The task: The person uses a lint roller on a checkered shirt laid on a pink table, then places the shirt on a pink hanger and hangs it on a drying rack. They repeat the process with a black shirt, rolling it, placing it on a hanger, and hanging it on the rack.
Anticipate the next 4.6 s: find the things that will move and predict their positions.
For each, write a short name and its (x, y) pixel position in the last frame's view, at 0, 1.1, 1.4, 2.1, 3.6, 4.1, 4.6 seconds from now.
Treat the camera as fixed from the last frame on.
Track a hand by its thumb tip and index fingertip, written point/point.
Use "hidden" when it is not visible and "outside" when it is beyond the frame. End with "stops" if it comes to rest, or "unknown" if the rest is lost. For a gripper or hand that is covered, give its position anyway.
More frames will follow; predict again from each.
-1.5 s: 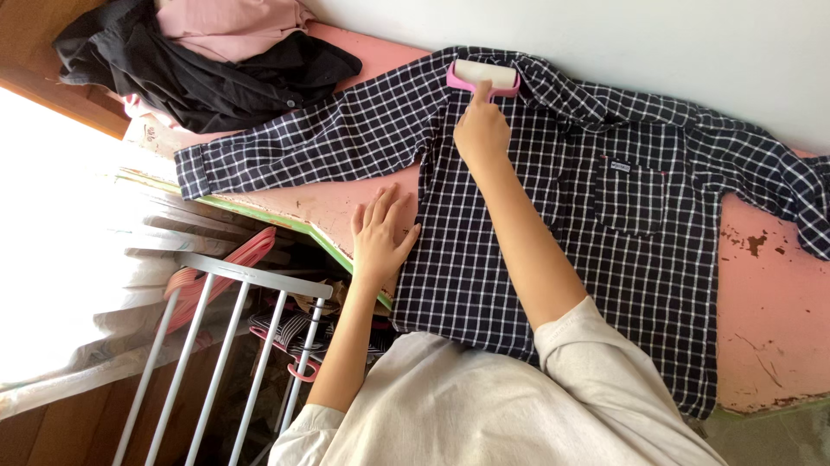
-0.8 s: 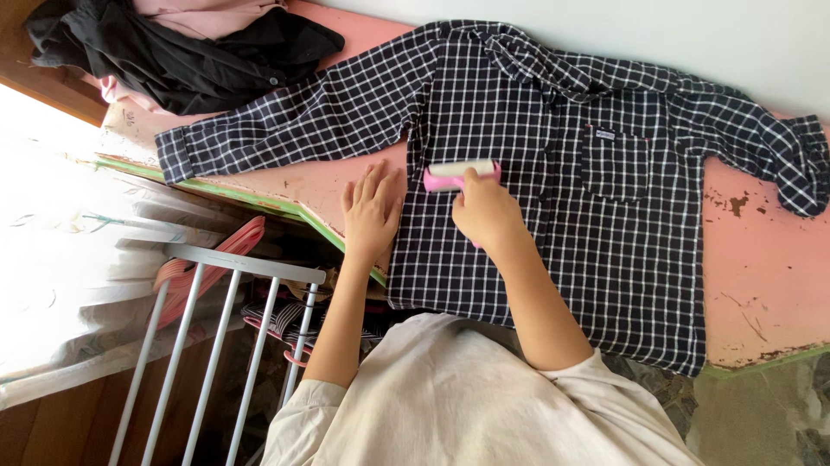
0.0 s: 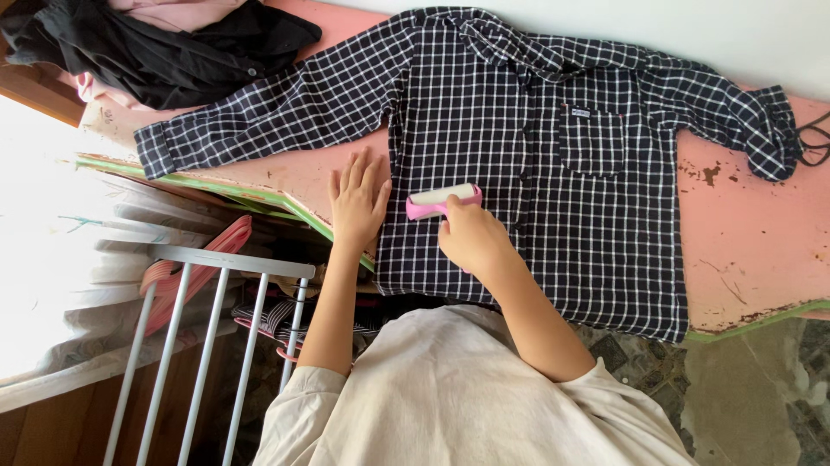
pink lint roller: (445, 205) (469, 137) (473, 77) (495, 66) (510, 185) (489, 112) (469, 184)
right hand: (448, 224)/(456, 214) (466, 156)/(478, 134) (467, 104)/(485, 72) (489, 81)/(508, 57) (516, 224)/(519, 182) (488, 148)/(501, 107) (478, 205)/(467, 180)

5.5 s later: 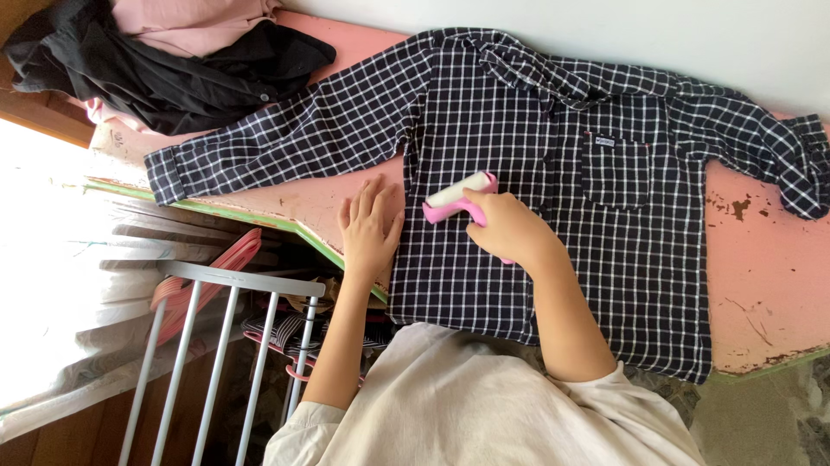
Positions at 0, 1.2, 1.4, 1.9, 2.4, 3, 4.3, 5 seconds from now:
pink lint roller: (463, 201) (440, 208) (464, 212) (460, 83) (458, 117) (465, 193) (777, 261) (777, 261)
left hand: (401, 216)/(391, 186) (399, 219)/(384, 184) (402, 218)/(382, 185) (404, 219)/(387, 185) (400, 216)/(384, 182) (401, 219)/(383, 185) (510, 267)/(491, 228) (485, 281)/(464, 241)
right hand: (474, 226)/(463, 189) (448, 246)/(450, 203) (467, 235)/(477, 208) (456, 108)/(470, 82) (451, 137)/(462, 129) (463, 224)/(475, 193) (774, 304)/(824, 305) (702, 283)/(746, 269)

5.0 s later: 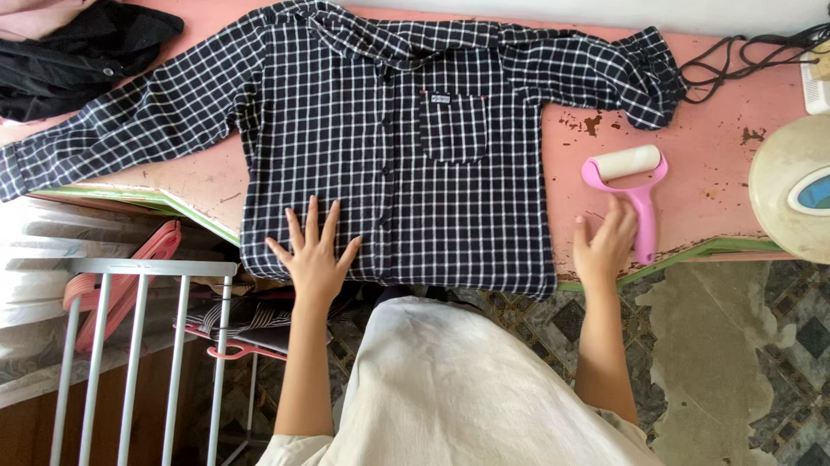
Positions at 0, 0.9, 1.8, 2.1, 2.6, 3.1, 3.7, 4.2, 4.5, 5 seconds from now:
black and white checkered shirt: (392, 158) (392, 158) (383, 141) (378, 146) (385, 153) (386, 159) (382, 156) (384, 138) (390, 135) (393, 144)
left hand: (361, 239)/(336, 203) (333, 199)/(322, 173) (327, 59)/(325, 49) (326, 113)/(325, 110) (322, 131)/(328, 130) (340, 126)/(328, 110) (307, 103)/(304, 81) (305, 13)/(302, 24) (370, 41)/(363, 33) (370, 73)/(374, 69)
right hand: (579, 216)/(613, 195) (492, 149)/(494, 145) (409, 90)/(416, 84) (431, 108)/(433, 106) (447, 125)/(449, 128) (442, 113)/(453, 107) (423, 114)/(428, 103) (442, 5)/outside (422, 34)/(431, 16) (401, 77)/(398, 68)

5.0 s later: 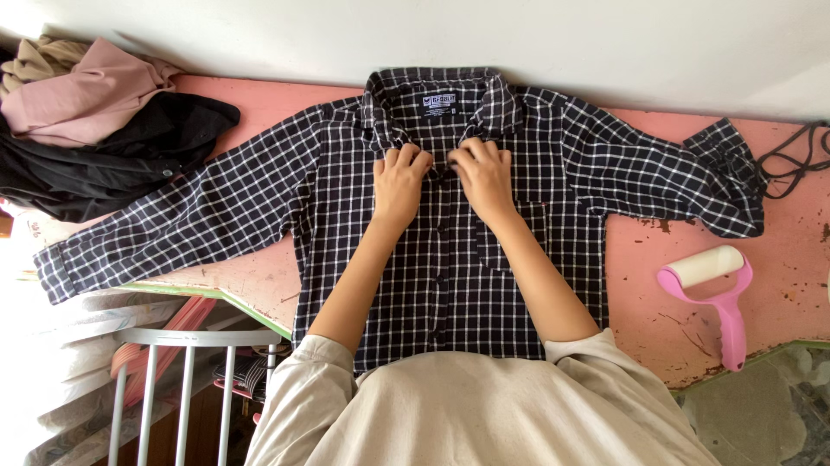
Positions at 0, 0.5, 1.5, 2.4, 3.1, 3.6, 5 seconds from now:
left hand: (423, 165)/(427, 162) (428, 173)/(421, 167) (396, 214)/(373, 180) (389, 284)/(364, 260) (383, 391)/(358, 365) outside outside
right hand: (453, 166)/(451, 158) (465, 172)/(478, 170) (491, 205)/(513, 173) (526, 239)/(545, 210) (527, 233)/(545, 205) (400, 324)/(396, 320) outside

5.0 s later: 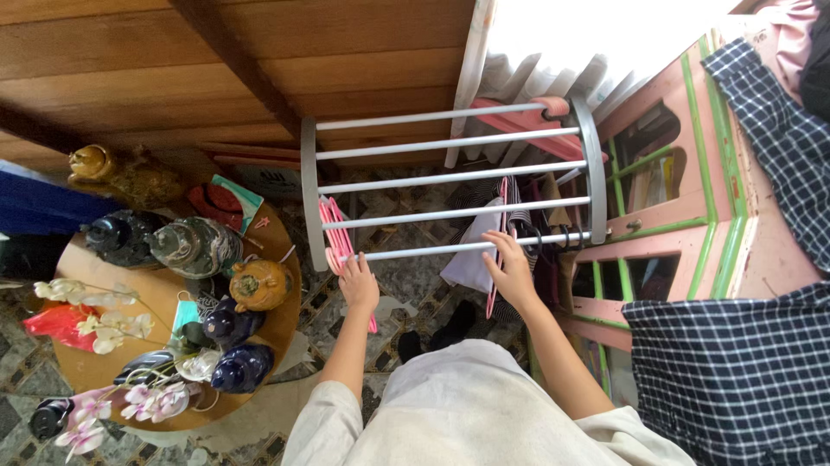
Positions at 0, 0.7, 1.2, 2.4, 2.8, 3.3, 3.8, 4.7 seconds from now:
pink plastic hanger: hidden (347, 261) (369, 261) (387, 311) (450, 350) (624, 358) outside outside
left hand: (372, 272)/(359, 250) (332, 248)/(329, 242) (351, 259)/(349, 253) (387, 301)/(396, 295) (446, 348)/(457, 340) (518, 371)/(505, 344) (687, 420)/(692, 401) outside
right hand: (484, 255)/(484, 236) (471, 243)/(468, 230) (479, 243)/(477, 232) (465, 311)/(468, 284) (493, 345)/(500, 335) (683, 400)/(692, 402) outside outside

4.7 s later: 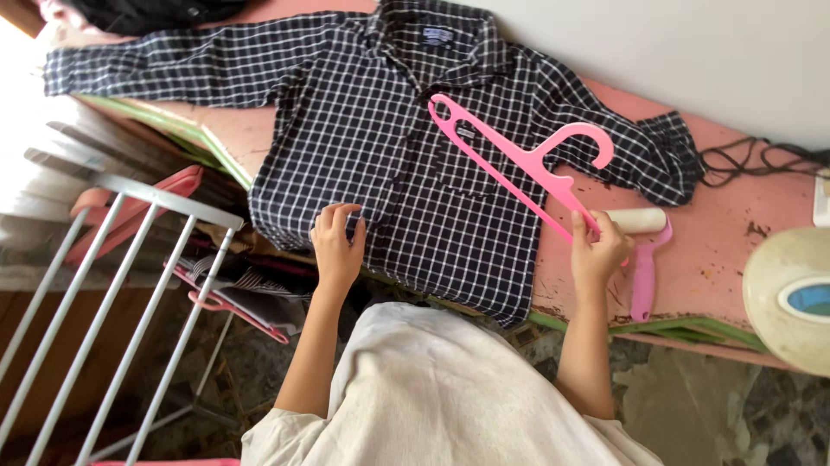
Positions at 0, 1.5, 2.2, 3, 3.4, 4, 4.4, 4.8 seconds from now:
black and white checkered shirt: (405, 162) (423, 152) (420, 153) (412, 146) (408, 155) stops
pink plastic hanger: (530, 166) (518, 101) (472, 69) (436, 32) (410, 21) (400, 60) (396, 58) (389, 35)
left hand: (362, 220)/(356, 208) (382, 41)/(370, 32) (420, 54)/(417, 38) (373, 55)/(367, 53) (339, 43)/(335, 40) (325, 31)/(336, 20) (339, 33)/(339, 26) (319, 48)/(336, 20)
right hand: (574, 212)/(585, 217) (556, 143)/(565, 143) (516, 81)/(524, 83) (474, 27)/(542, 17) (509, 55)/(526, 35) (521, 63)/(524, 50) (519, 53)/(520, 46) (520, 68)/(526, 47)

